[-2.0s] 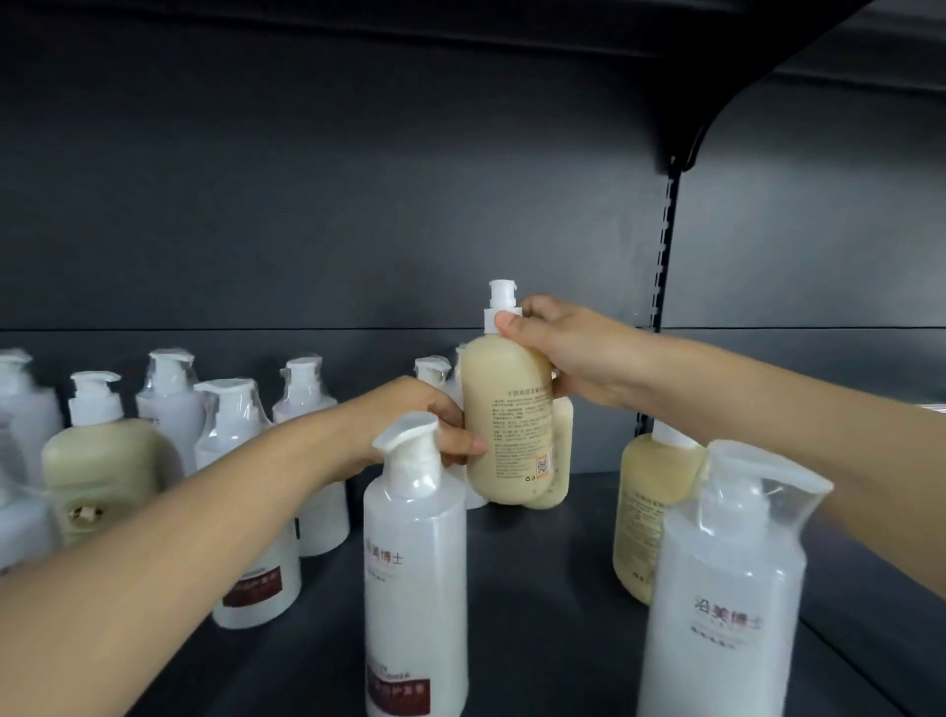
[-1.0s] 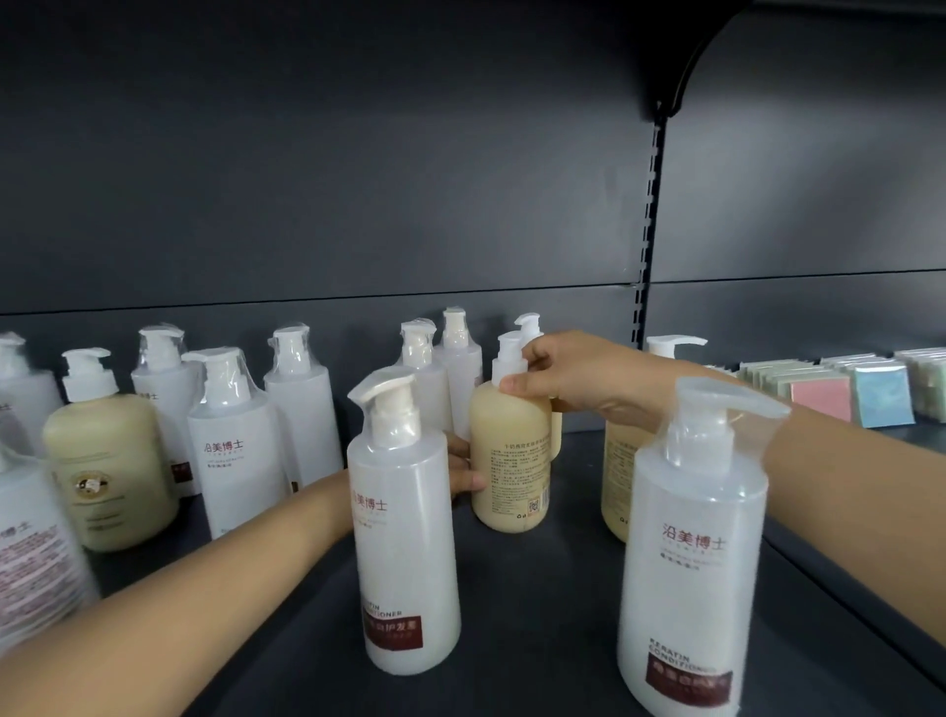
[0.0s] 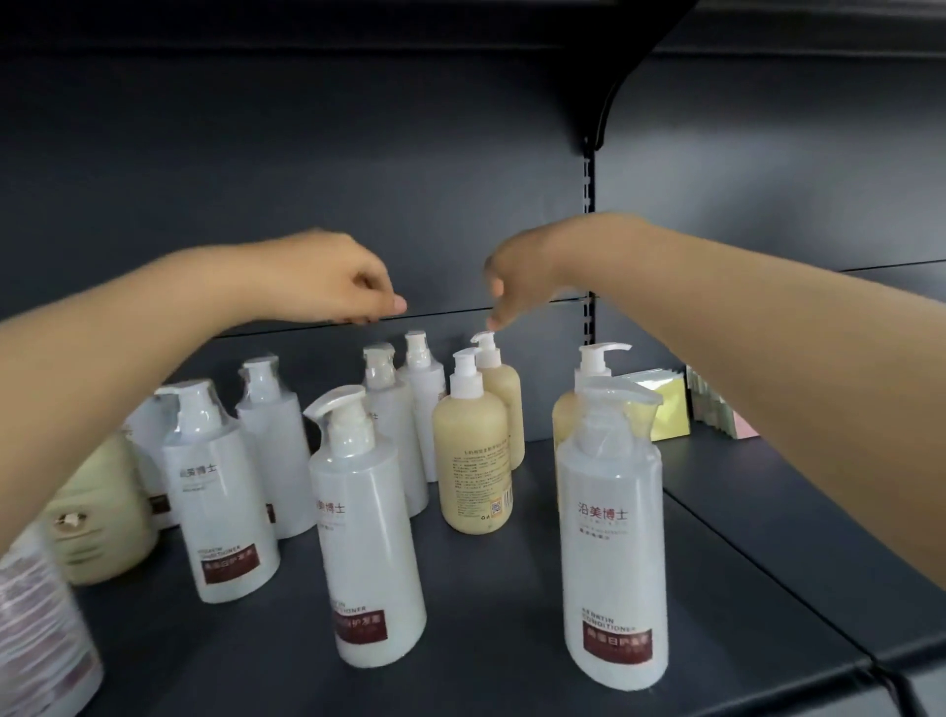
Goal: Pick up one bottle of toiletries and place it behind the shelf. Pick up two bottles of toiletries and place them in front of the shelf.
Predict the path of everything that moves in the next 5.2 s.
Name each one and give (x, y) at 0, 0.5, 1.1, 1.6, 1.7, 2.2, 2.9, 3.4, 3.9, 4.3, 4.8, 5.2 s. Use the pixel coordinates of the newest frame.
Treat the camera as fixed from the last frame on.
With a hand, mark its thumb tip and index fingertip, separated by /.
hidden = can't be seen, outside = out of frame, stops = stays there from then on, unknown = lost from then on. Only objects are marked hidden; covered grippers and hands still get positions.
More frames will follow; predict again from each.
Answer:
white pump bottle with red label: (368, 540) (368, 540) (368, 540) (368, 540) (368, 540) (368, 540) (375, 534) (248, 622) hidden hidden outside outside
white pump bottle with red label: (612, 547) (612, 547) (612, 547) (612, 547) (612, 547) (612, 547) (583, 533) (474, 584) outside hidden outside outside
left hand: (410, 300)/(393, 313) (291, 258)/(249, 247) (70, 447)/(22, 393) outside (20, 531)/(2, 488) (367, 467)/(341, 431) (396, 466)/(375, 431) (250, 535)/(231, 474) unknown
right hand: (479, 325)/(501, 295) (438, 266)/(481, 239) (465, 381)/(489, 317) (300, 479)/(400, 382) (344, 480)/(421, 389) (568, 501)/(611, 445) (558, 515)/(589, 502) (450, 549)/(472, 542) outside unknown

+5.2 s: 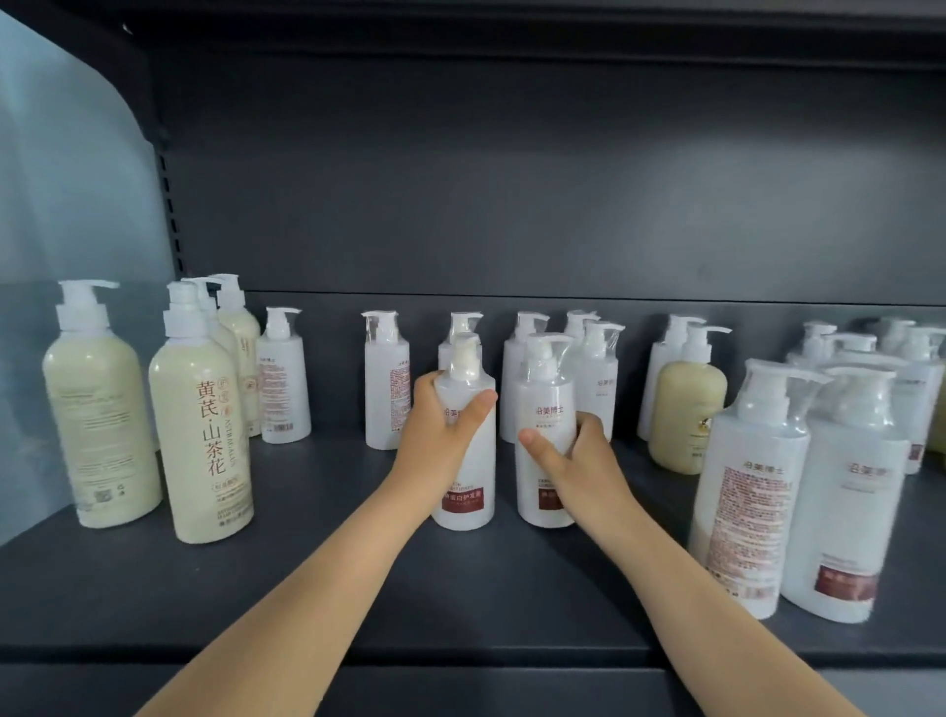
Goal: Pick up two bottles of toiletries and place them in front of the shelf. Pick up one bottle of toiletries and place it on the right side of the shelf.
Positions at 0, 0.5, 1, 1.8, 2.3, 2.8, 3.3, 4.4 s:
white pump bottle with red label: (464, 444) (463, 441) (522, 465) stops
white pump bottle with red label: (545, 441) (552, 442) (566, 454) stops
squat yellow pump bottle with cow logo: (686, 412) (686, 412) (686, 412) (686, 412) (686, 412) (682, 395) (677, 398) (649, 342)
white pump bottle with red label: (913, 407) (913, 407) (913, 407) (913, 407) (913, 407) (880, 419) (875, 419) (714, 379)
left hand: (490, 388)/(457, 366) (488, 392)/(456, 373) (487, 519)/(459, 509) outside/(920, 351) (747, 295)/(700, 294) (718, 349)/(699, 347) (715, 346)/(695, 344) (679, 249)/(670, 253)
right hand: (525, 427)/(554, 417) (528, 429)/(555, 420) (622, 605)/(623, 559) outside (875, 345)/(858, 321) (819, 355)/(850, 356) (825, 349)/(829, 352) (684, 348)/(686, 344)

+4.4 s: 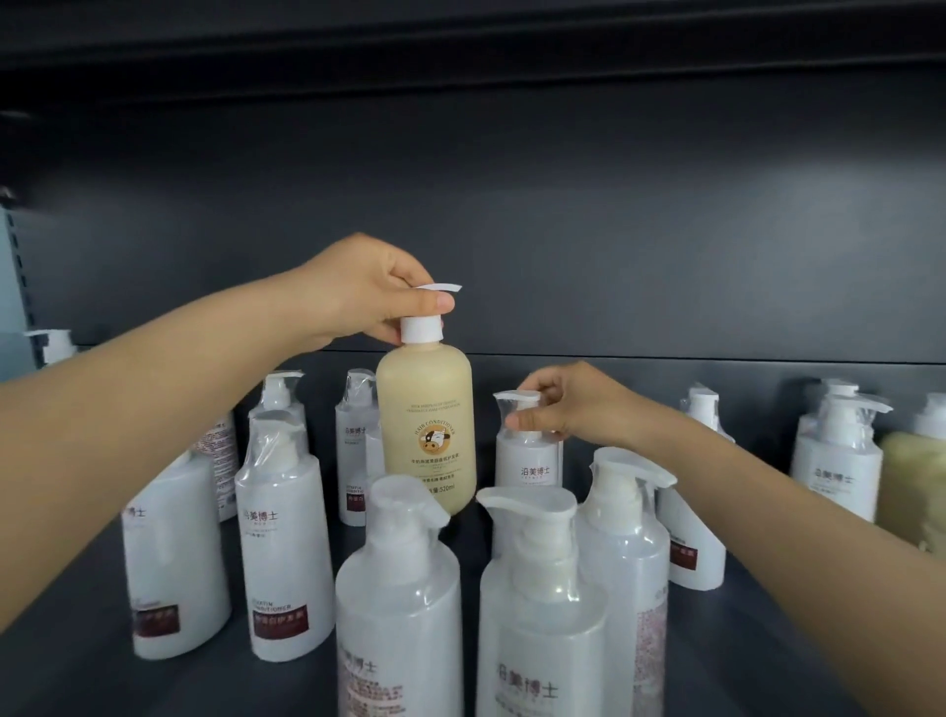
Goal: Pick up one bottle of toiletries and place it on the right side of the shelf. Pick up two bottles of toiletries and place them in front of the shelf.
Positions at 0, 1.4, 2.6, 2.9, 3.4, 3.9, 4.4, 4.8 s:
squat yellow pump bottle with cow logo: (426, 418) outside outside outside outside stops
white pump bottle with red label: (528, 466) (567, 490) stops
white pump bottle with red label: (838, 473) (838, 473) (838, 473) (838, 473) (838, 473) (838, 473) (838, 473) (844, 512)
left hand: (451, 303)/(445, 308) outside outside outside outside (815, 417)/(737, 384) (879, 368)/(813, 355) (901, 427)/(845, 403)
right hand: (500, 422)/(509, 416) outside outside outside outside outside (907, 377)/(884, 348) (840, 398)/(849, 410)

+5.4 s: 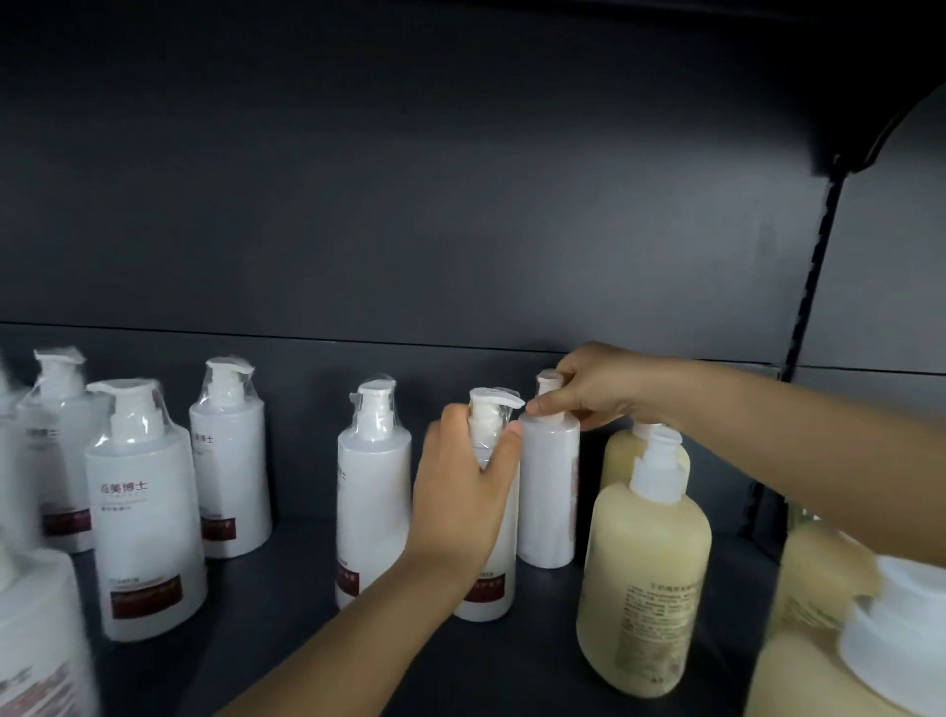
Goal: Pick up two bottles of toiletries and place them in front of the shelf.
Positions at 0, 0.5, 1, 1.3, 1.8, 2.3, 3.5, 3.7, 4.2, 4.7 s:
white pump bottle with red label: (485, 517) (478, 509) (475, 403) (334, 342) hidden hidden outside outside outside outside
white pump bottle with red label: (548, 480) (544, 461) (593, 352) (605, 306) hidden hidden outside outside outside outside
left hand: (513, 418)/(494, 426) (510, 401)/(495, 414) (500, 236)/(489, 269) (370, 55)/(355, 127) unknown
right hand: (519, 409)/(549, 406) (532, 380)/(537, 378) (597, 175)/(563, 193) (595, 17)/(538, 75) unknown

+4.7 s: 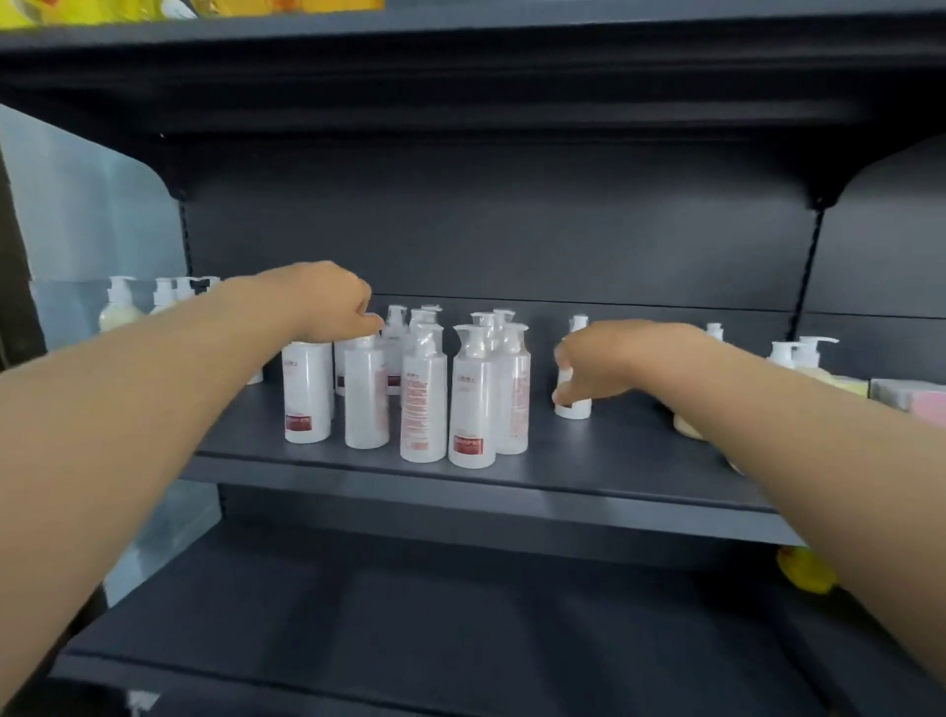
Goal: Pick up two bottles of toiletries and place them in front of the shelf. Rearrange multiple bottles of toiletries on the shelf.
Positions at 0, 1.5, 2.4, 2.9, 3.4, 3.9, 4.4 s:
white pump bottle with red label: (573, 377) (547, 364) (540, 367) (540, 367) hidden hidden hidden
left hand: (379, 317)/(353, 320) (492, 290)/(477, 293) (461, 274)/(439, 279) (351, 285)/(331, 288) (199, 262)/(187, 263) (192, 245)/(181, 245) (250, 274)/(244, 273)
right hand: (550, 393)/(569, 377) (536, 346)/(546, 341) (558, 301)/(572, 300) (444, 292)/(457, 278) (316, 292)/(337, 282) (271, 283)/(290, 275) (287, 301)/(300, 296)

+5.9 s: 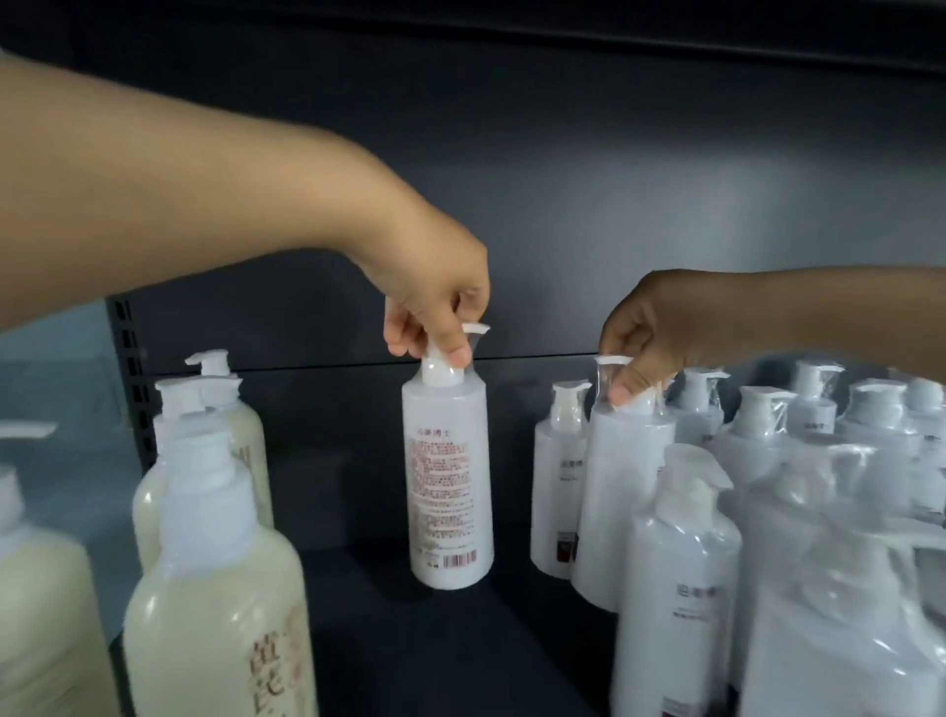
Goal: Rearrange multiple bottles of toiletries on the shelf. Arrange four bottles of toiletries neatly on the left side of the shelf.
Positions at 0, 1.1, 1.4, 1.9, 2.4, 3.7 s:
white pump bottle with red label: (446, 473) (547, 532) (545, 539) (545, 539) (545, 539) hidden
white pump bottle with red label: (621, 495) (692, 455) (690, 454) hidden hidden hidden
left hand: (473, 356)/(445, 345) (573, 403)/(520, 416) (564, 367)/(506, 363) (771, 336)/(651, 321) unknown
right hand: (593, 401)/(605, 386) (678, 410)/(674, 394) (711, 378)/(693, 345) (814, 386)/(769, 324) (622, 675)/(587, 506) (152, 335)/(186, 354)

